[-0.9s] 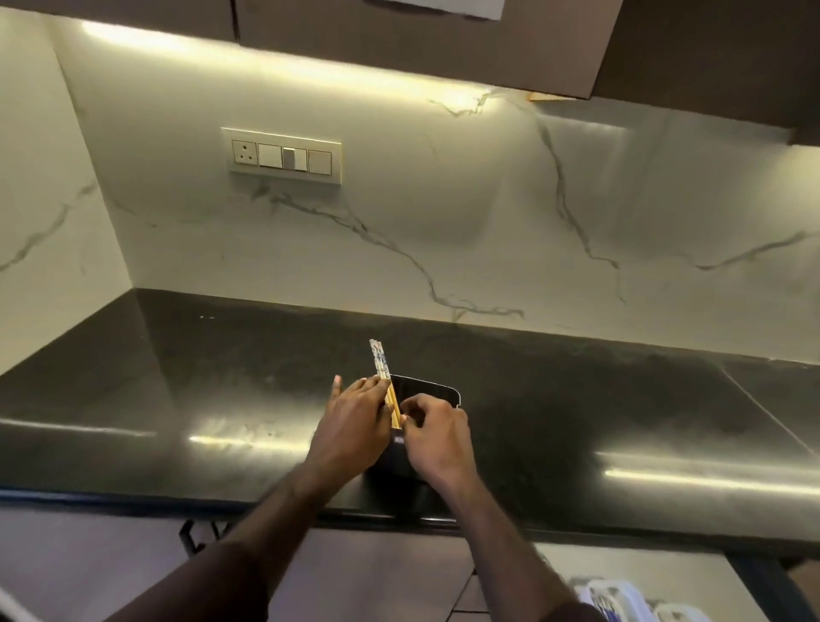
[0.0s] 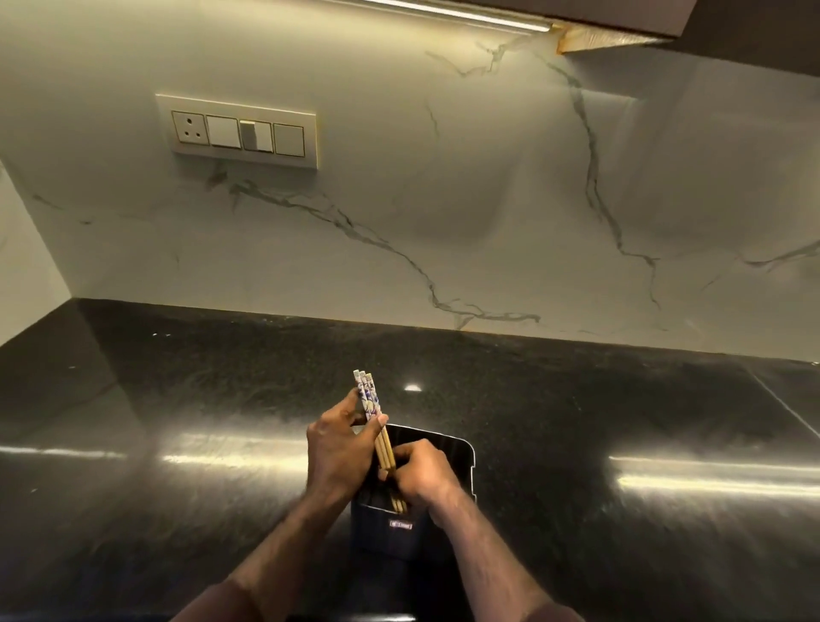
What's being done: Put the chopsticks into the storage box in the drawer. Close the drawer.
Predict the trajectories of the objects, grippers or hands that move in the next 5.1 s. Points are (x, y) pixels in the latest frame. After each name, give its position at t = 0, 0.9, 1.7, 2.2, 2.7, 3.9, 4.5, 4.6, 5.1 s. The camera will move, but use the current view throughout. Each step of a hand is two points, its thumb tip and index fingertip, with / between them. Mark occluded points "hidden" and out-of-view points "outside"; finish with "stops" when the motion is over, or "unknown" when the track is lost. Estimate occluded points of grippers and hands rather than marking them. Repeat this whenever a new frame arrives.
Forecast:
bunch of wooden chopsticks with blue patterned tops: (382, 441) (563, 478) outside outside outside outside hidden hidden hidden
left hand: (385, 415)/(366, 377) (590, 444)/(577, 399) outside outside outside outside outside outside outside
right hand: (379, 473)/(377, 464) (577, 611)/(553, 583) outside outside outside outside outside outside unknown

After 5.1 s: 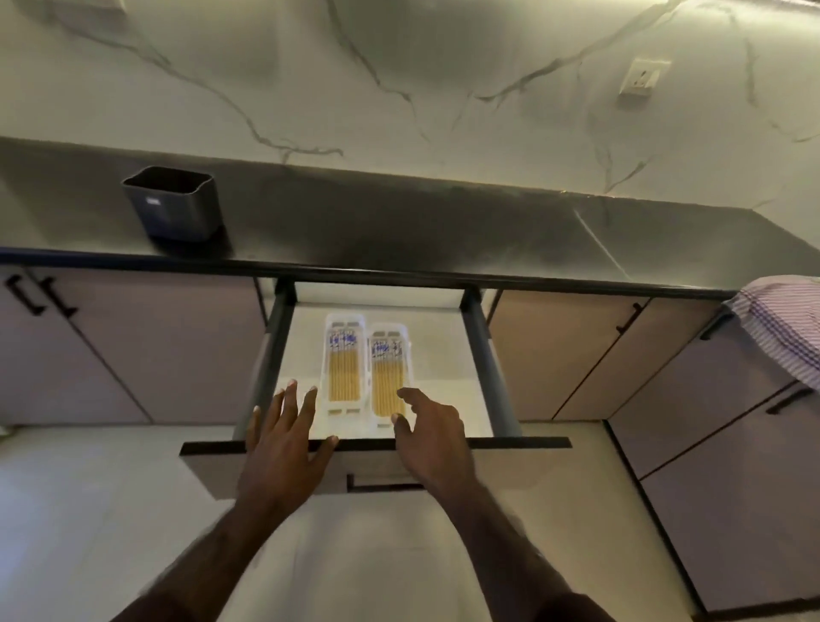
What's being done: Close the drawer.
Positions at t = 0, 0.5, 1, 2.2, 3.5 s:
kitchen drawer with black handle: (378, 395) (378, 395) (381, 394) (383, 320) (378, 293)
left hand: (335, 434)/(310, 383) (300, 494)/(269, 444) (300, 462)/(277, 412) (324, 339)/(302, 305) (334, 301)/(316, 263)
right hand: (395, 412)/(398, 384) (364, 498)/(375, 480) (369, 489)/(375, 470) (369, 336)/(374, 325) (377, 296)/(381, 291)

